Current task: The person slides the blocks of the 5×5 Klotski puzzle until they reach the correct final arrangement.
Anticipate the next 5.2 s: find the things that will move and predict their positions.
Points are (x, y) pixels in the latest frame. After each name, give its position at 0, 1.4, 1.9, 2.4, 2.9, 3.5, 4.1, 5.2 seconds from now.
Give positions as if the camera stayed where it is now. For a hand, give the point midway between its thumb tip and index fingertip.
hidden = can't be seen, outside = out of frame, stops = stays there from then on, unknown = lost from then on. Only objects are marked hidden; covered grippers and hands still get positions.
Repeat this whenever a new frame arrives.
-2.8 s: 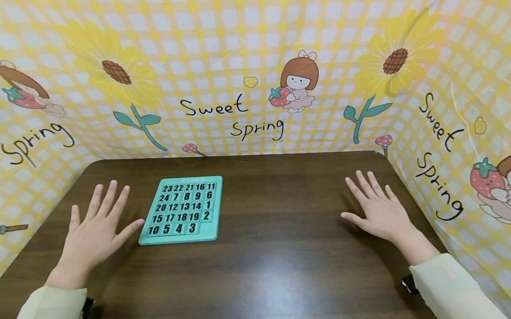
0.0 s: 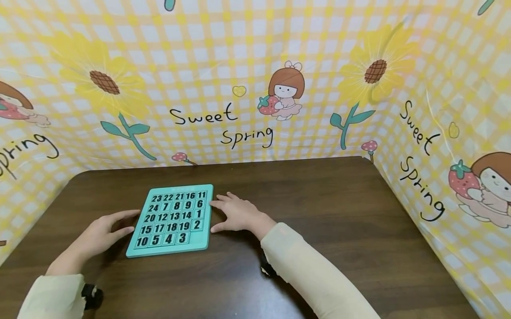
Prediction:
teal sliding number puzzle board: (171, 220) (181, 221) (191, 221) (201, 222) (219, 224) (233, 225) (250, 226) (261, 230)
left hand: (133, 217) (144, 223) (154, 226) (164, 228) (180, 231) (193, 232) (208, 234) (222, 237)
right hand: (202, 214) (209, 217) (218, 216) (229, 218) (246, 221) (259, 224) (275, 227) (286, 232)

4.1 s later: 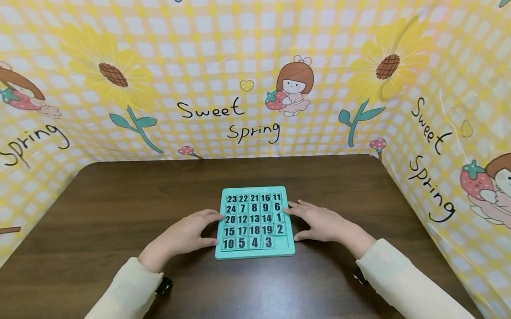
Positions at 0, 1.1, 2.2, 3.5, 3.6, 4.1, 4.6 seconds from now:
teal sliding number puzzle board: (255, 222) (266, 226) stops
left hand: (213, 228) (227, 231) unknown
right hand: (279, 223) (291, 229) (277, 262) (271, 266) (268, 267) (272, 267) (280, 267)

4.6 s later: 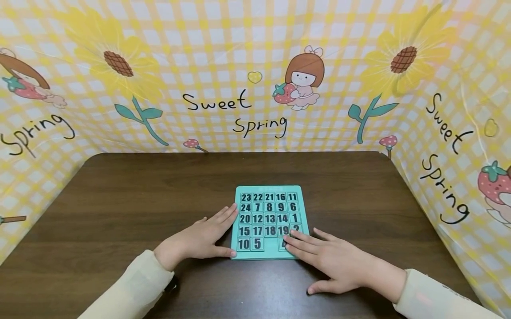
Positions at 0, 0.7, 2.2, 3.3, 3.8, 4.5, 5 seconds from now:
right hand: (285, 265) (260, 264) (257, 253) (260, 254) (245, 246) (243, 258) (243, 242)

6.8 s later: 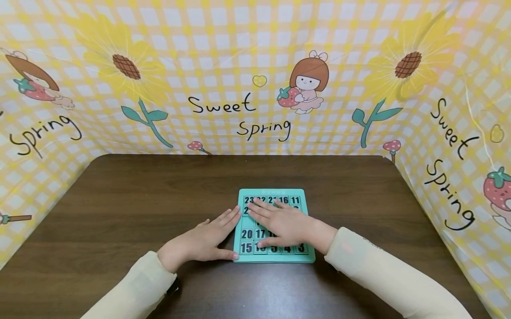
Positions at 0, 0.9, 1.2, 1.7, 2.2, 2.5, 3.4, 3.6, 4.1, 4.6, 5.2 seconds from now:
right hand: (243, 226) (244, 239) (242, 235) (242, 217) (241, 224) (242, 231) unknown

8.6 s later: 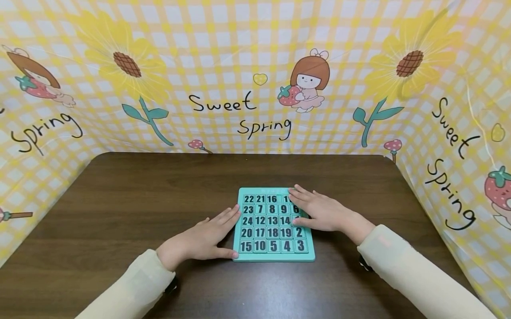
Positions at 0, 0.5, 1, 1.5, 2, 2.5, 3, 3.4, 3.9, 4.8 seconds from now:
right hand: (280, 208) (285, 203) (294, 212) (294, 219) unknown

